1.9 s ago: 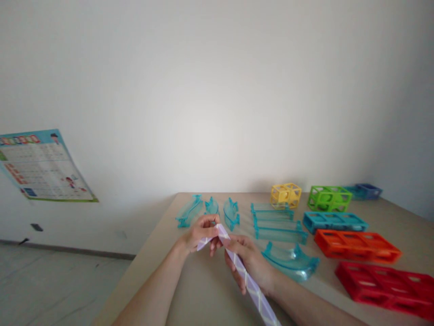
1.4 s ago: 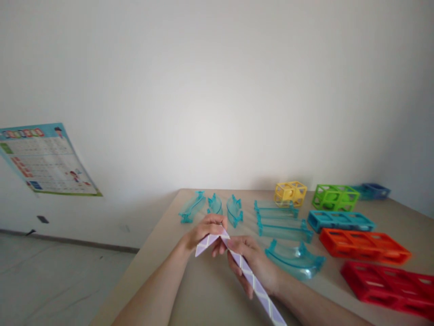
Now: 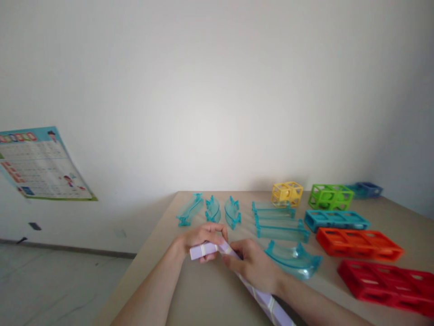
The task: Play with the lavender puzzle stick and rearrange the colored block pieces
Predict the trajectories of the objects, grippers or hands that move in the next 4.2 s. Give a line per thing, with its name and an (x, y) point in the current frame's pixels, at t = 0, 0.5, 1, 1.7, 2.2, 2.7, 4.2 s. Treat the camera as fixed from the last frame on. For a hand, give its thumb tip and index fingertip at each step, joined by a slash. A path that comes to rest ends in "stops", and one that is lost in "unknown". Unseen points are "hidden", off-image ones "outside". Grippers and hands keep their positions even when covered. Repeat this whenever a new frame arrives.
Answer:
lavender segmented puzzle stick: (254, 287) (246, 283) (246, 280) (244, 278) (247, 278) (250, 283) (242, 272)
left hand: (223, 243)/(225, 242) (217, 241)/(222, 250) (213, 245)/(224, 245) (217, 241)/(221, 242) (226, 229)/(225, 248) (219, 240)/(228, 250) (226, 216)/(238, 230)
right hand: (225, 258)/(234, 270) (225, 258)/(217, 280) (227, 247)/(221, 275) (229, 251)/(226, 272) (227, 246)/(222, 266) (225, 257)/(222, 266) (233, 238)/(232, 254)

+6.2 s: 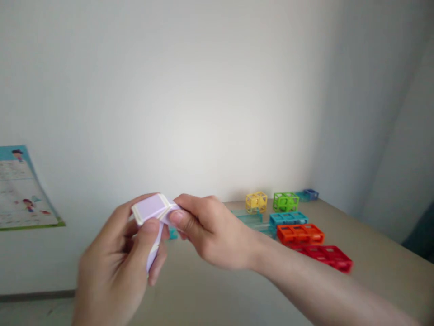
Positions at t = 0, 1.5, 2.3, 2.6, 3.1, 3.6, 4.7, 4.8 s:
lavender segmented puzzle stick: (163, 210) (259, 218) (255, 227) (256, 224) (256, 226) (257, 230) (262, 220) (260, 217)
left hand: (158, 217)/(161, 207) (221, 236)/(226, 242) (217, 239)/(224, 253) (218, 240)/(223, 247) (214, 236)/(220, 241) (215, 249)/(217, 262) (214, 239)/(227, 264) (215, 241)/(229, 269)
right hand: (171, 217)/(176, 232) (231, 234)/(226, 230) (224, 247)/(214, 235) (225, 242)/(215, 231) (224, 239)/(214, 227) (226, 249)/(216, 242) (230, 239)/(218, 234) (230, 241)/(218, 238)

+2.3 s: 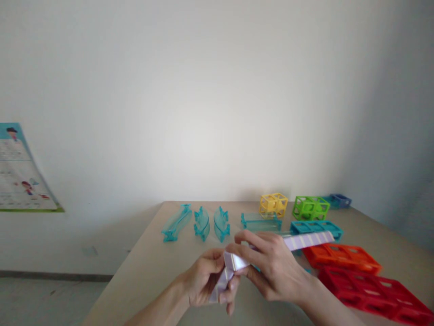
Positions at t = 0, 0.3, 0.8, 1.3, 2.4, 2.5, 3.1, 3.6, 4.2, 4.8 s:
lavender segmented puzzle stick: (285, 244) (286, 240) (286, 243) (287, 249) (294, 234) (289, 230) (279, 229) (310, 248) (281, 234) (293, 240)
left hand: (229, 254)/(238, 274) (230, 257)/(237, 266) (225, 249)/(232, 257) (225, 266)/(228, 287) (223, 251)/(242, 291) (224, 253)/(244, 298) (231, 289)/(224, 292) (238, 261)/(232, 267) (224, 269)/(213, 306) (222, 247)/(221, 295)
right hand: (239, 268)/(225, 248) (240, 261)/(227, 243) (239, 256)/(225, 237) (242, 271)/(228, 259) (247, 256)/(230, 247) (246, 259)/(230, 251) (249, 267)/(238, 267) (250, 251)/(240, 251) (243, 287)/(245, 284) (246, 278)/(251, 280)

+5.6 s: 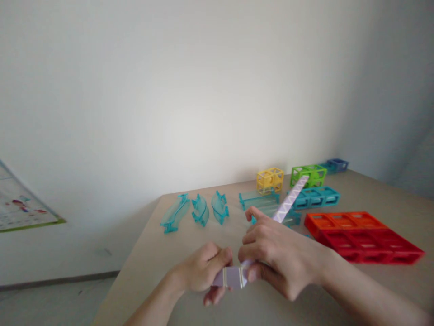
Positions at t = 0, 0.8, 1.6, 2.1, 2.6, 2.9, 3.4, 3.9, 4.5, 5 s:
lavender segmented puzzle stick: (280, 216) (282, 210) (270, 208) (229, 205) (261, 198) (274, 188) (296, 210) (292, 212) (295, 219) (289, 191)
left hand: (233, 247)/(229, 288) (232, 242)/(238, 264) (242, 255)/(236, 258) (220, 243)/(228, 259) (221, 256)/(231, 265) (224, 252)/(229, 260) (227, 233)/(235, 230) (221, 228)/(230, 232) (220, 228)/(226, 223) (221, 237)/(227, 227)
right hand: (255, 272)/(257, 275) (245, 243)/(248, 246) (237, 243)/(232, 241) (224, 236)/(225, 224) (237, 241)/(234, 216) (239, 231)/(240, 213) (233, 231)/(243, 214) (238, 227)/(244, 214) (237, 230)/(244, 217) (237, 228)/(240, 219)

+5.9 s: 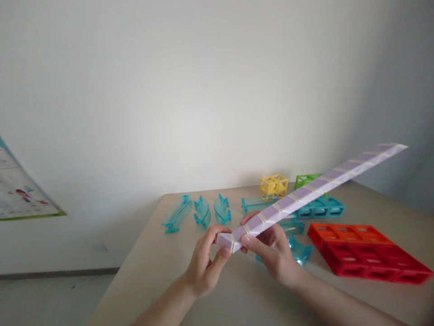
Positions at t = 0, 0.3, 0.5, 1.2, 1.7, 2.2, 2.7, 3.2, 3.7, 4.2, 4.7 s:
lavender segmented puzzle stick: (295, 200) (303, 223) (303, 217) (287, 198) (298, 214) (271, 201) (302, 224) (303, 242) (302, 229) (297, 223) (293, 243)
left hand: (227, 248)/(230, 235) (225, 236)/(227, 238) (224, 236)/(228, 241) (226, 238)/(229, 244) (227, 233)/(236, 232) (229, 256)/(244, 267) (230, 238)/(235, 236) (228, 239)/(232, 223) (237, 242)/(231, 225) (225, 232)/(225, 237) (225, 232)/(221, 236)
right hand: (243, 236)/(243, 224) (241, 237)/(246, 224) (241, 237)/(246, 223) (242, 227)/(241, 221) (241, 229)/(241, 218) (250, 233)/(246, 224) (241, 234)/(246, 221) (241, 232)/(251, 227) (242, 227)/(256, 230) (239, 232)/(244, 230) (235, 237)/(245, 234)

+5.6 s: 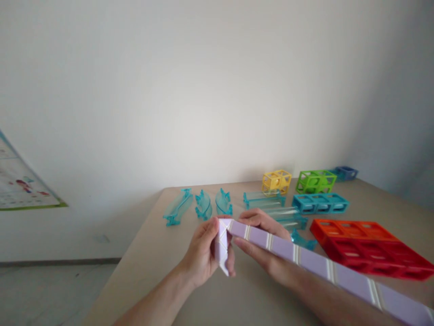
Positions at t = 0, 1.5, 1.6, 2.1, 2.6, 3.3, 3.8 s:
lavender segmented puzzle stick: (295, 254) (297, 212) (297, 224) (298, 237) (251, 215) (252, 216) (259, 209)
left hand: (215, 217)/(231, 221) (241, 243)/(245, 254) (239, 240)/(244, 252) (225, 229)/(240, 250) (231, 239)/(226, 229) (237, 261)/(234, 222) (232, 238)/(234, 230)
right hand: (237, 239)/(241, 231) (243, 244)/(242, 230) (242, 244)/(243, 233) (252, 248)/(242, 231) (253, 219)/(245, 211) (257, 218)/(250, 209) (252, 221)/(251, 209)

